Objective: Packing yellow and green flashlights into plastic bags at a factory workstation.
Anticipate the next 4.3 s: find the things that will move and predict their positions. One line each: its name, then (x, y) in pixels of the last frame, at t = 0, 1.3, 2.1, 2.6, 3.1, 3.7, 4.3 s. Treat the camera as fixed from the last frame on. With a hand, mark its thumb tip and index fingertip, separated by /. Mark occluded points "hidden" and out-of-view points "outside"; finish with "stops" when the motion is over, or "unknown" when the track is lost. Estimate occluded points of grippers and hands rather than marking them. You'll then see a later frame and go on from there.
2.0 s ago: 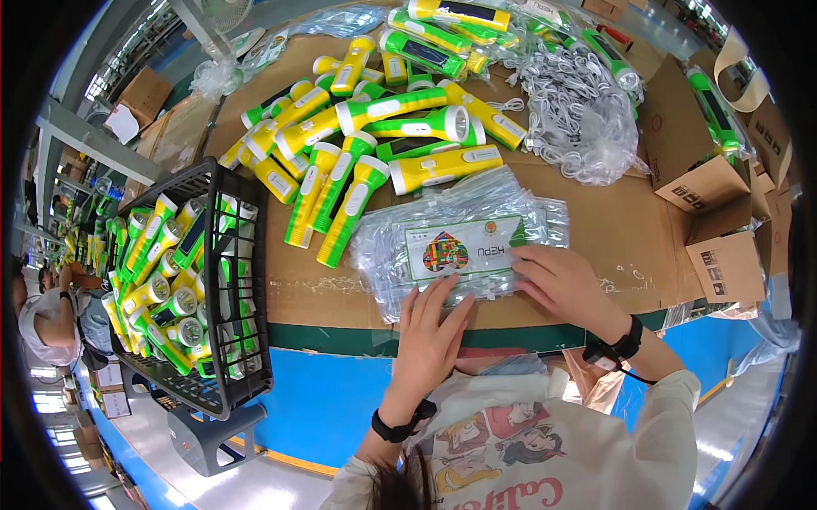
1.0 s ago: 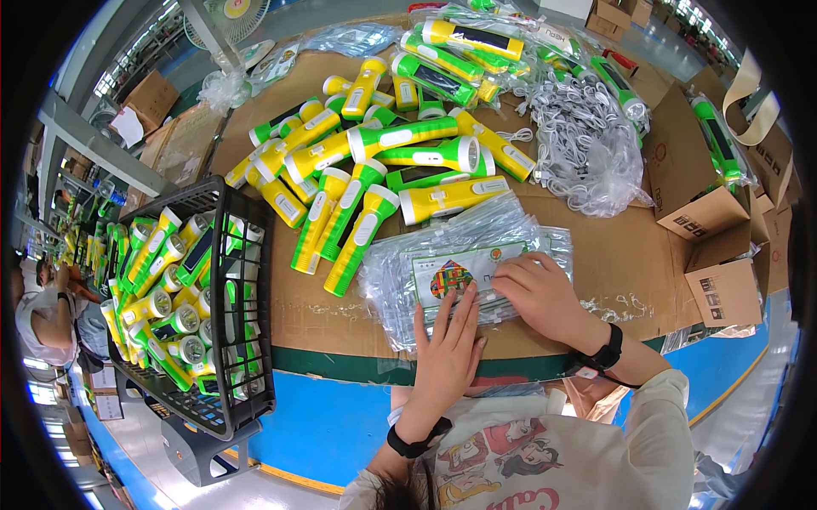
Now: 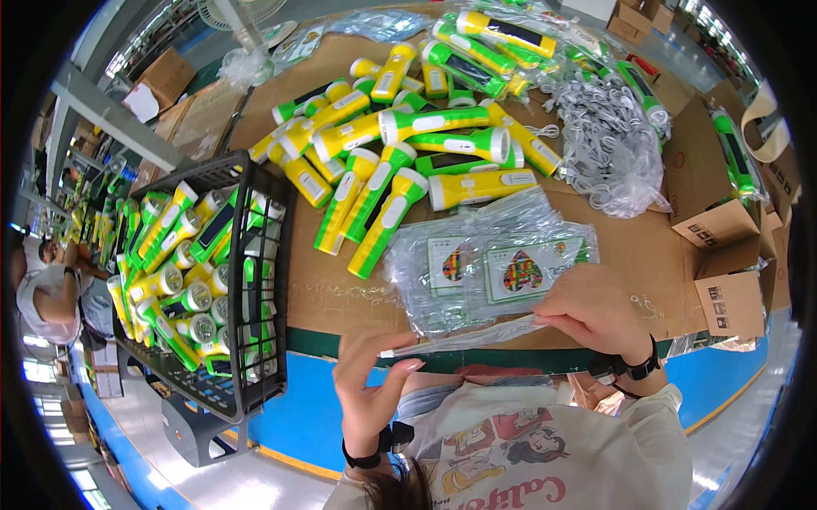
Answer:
green and yellow flashlight: (460, 143) (460, 143) (460, 143) (449, 148) (487, 204) (489, 365) (489, 310)
clear printed plastic bag: (466, 338) (439, 380) (439, 378) (426, 381) (432, 367) (483, 362) (487, 307)
left hand: (418, 354)/(409, 341) (412, 373)/(405, 362) (408, 431)/(407, 413) (412, 434)/(409, 422) (432, 416)/(427, 404) (452, 410)/(447, 401) (442, 354)/(430, 317)
right hand: (543, 325)/(544, 319) (464, 360)/(472, 343) (466, 317)/(457, 304) (452, 158)/(482, 149) (499, 252)/(468, 204) (512, 378)/(499, 340) (557, 131)/(545, 112)

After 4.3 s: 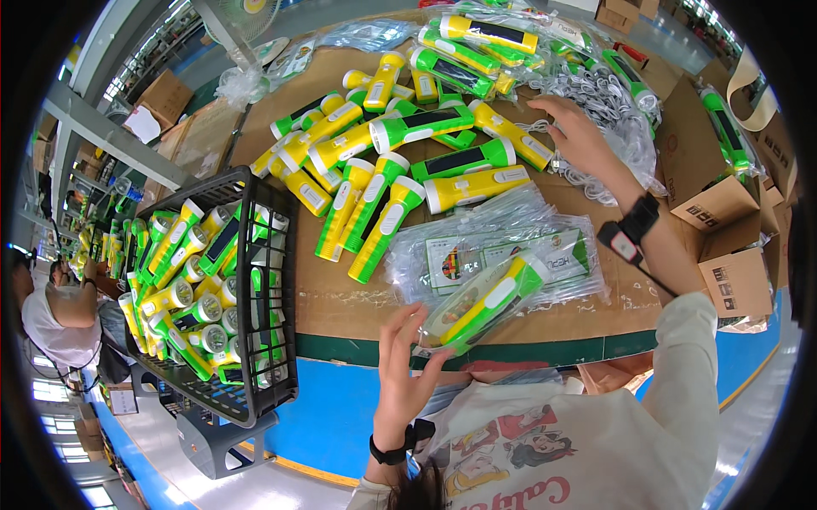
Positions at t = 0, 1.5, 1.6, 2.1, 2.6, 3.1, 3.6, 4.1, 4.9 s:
green and yellow flashlight: (488, 303) hidden (433, 347) (577, 154) (608, 79) stops
clear printed plastic bag: (485, 301) (420, 350) (430, 346) (573, 143) (608, 76) stops
clear printed plastic bag: (543, 261) (543, 261) (543, 261) (543, 261) (543, 261) (503, 269) (501, 268) (486, 231) (480, 318)
left hand: (445, 350)/(430, 313) (389, 355)/(398, 352) (332, 371)/(354, 362) (362, 339)/(368, 329) (466, 339)/(476, 319) (491, 342)/(506, 312) (491, 325)/(495, 284) (448, 338)/(427, 311) (442, 356)/(443, 345)
right hand: (545, 124)/(531, 107) (463, 348)/(455, 339) (496, 330)/(487, 320) (652, 101)/(647, 108) (681, 118)/(689, 109) (539, 305)/(538, 290) (539, 305)/(532, 290) (547, 264)/(542, 246) (547, 294)/(544, 283)

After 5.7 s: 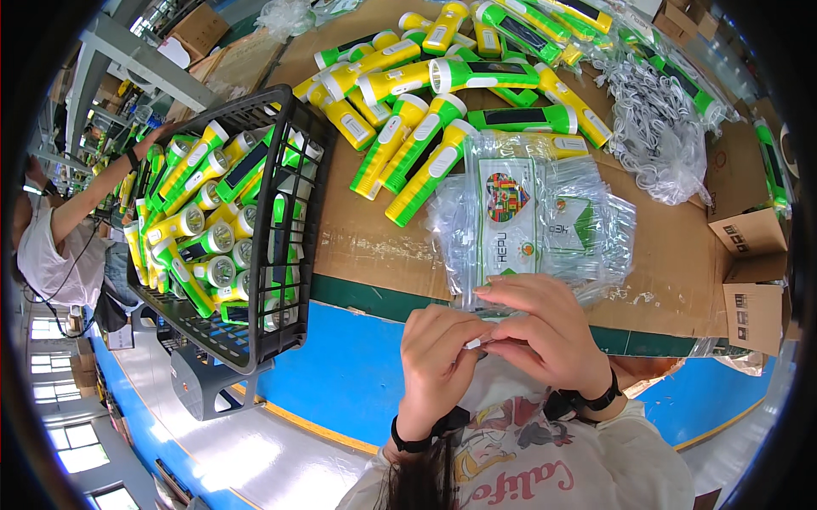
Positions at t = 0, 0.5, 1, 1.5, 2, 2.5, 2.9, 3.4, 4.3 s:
green and yellow flashlight: (521, 119) (521, 119) (521, 119) (521, 119) (522, 126) (641, 145) (534, 318) (531, 286) (539, 286)
clear printed plastic bag: (483, 344) (496, 377) (507, 389) (459, 369) (480, 334) (520, 301) (534, 318) (528, 282) (538, 286)
left hand: (477, 335)/(487, 323) (476, 391)/(486, 367) (455, 429)/(456, 407) (355, 370)/(369, 364) (445, 408)/(451, 387) (485, 362)/(499, 345) (504, 387)/(506, 376) (473, 314)/(463, 281) (471, 290)/(484, 268)
right hand: (491, 348)/(498, 332) (503, 369)/(512, 354) (504, 385)/(517, 361) (566, 329)/(547, 313) (518, 137)/(514, 116) (633, 175)/(634, 129) (547, 331)/(531, 303) (631, 165)/(636, 144) (654, 168)/(659, 169)

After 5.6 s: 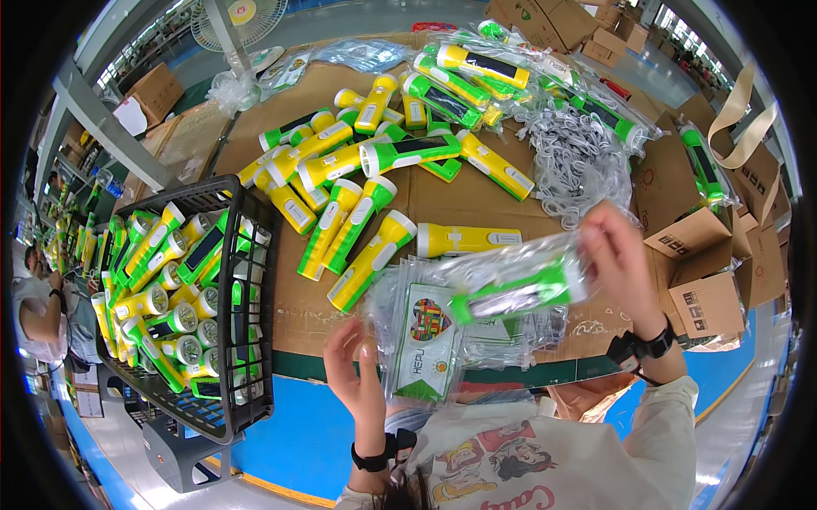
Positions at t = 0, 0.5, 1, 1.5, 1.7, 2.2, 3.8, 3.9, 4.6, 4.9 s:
green and yellow flashlight: (517, 293) (605, 118) stops
clear printed plastic bag: (513, 283) (605, 116) stops
clear printed plastic bag: (426, 337) (427, 342) (453, 290) (458, 308) (462, 308) (460, 309) (469, 331) (465, 336) (471, 346) (467, 347)
left hand: (369, 346)/(359, 331) (412, 407)/(420, 373) (469, 376)/(454, 321) (454, 365)/(459, 340) (460, 349)/(459, 326) (463, 343)/(454, 311) (474, 381)/(475, 356) (476, 381)/(476, 357) (415, 368)/(406, 365) (422, 366)/(423, 359)
right hand: (585, 232)/(587, 239) (664, 121)/(670, 121) (518, 314)/(506, 283) (493, 351)/(480, 307) (492, 351)/(472, 322) (496, 316)/(499, 306) (517, 306)/(519, 293) (516, 312)/(518, 297) (528, 323)/(530, 316) (518, 309)/(518, 299)

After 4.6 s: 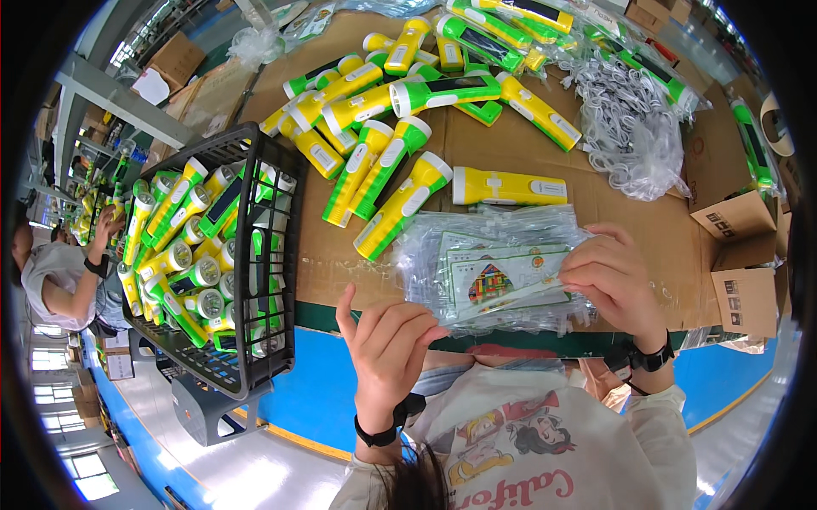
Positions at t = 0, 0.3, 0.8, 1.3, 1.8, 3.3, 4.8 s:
yellow and green flashlight: (509, 187) (509, 187) (509, 187) (509, 187) (505, 186) (519, 327) (496, 313)
clear printed plastic bag: (504, 306) (498, 308) (471, 325) (475, 374) (457, 362) (526, 322) (490, 308)
left hand: (442, 326)/(432, 322) (450, 325)/(451, 317) (464, 328)/(462, 315) (439, 383)/(430, 377) (415, 424)/(415, 403) (504, 383)/(496, 371) (428, 291)/(437, 275)
right hand: (568, 286)/(571, 278) (558, 269)/(559, 258) (492, 330)/(499, 319) (537, 342)/(543, 321) (522, 196)/(518, 164) (541, 328)/(523, 301) (523, 300)/(502, 283)

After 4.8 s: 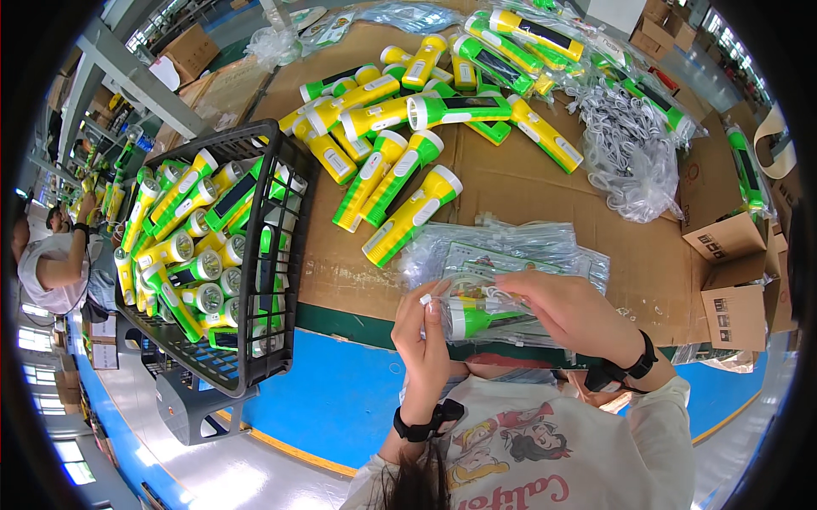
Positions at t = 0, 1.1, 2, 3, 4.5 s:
yellow and green flashlight: (500, 319) (512, 275) (646, 91) stops
clear printed plastic bag: (498, 312) (511, 269) (646, 90) stops
clear printed plastic bag: (513, 293) (513, 293) (511, 304) (550, 232) (474, 347)
clear printed plastic bag: hidden hidden hidden (546, 224) (518, 246)
left hand: (434, 298)/(442, 284) (395, 268)/(387, 247) (487, 345)/(496, 298) (500, 338)/(514, 315) (458, 352)/(465, 334)
right hand: (524, 310)/(506, 292) (583, 269)/(594, 265) (569, 312)/(560, 280) (601, 276)/(599, 271) (489, 350)/(486, 340)

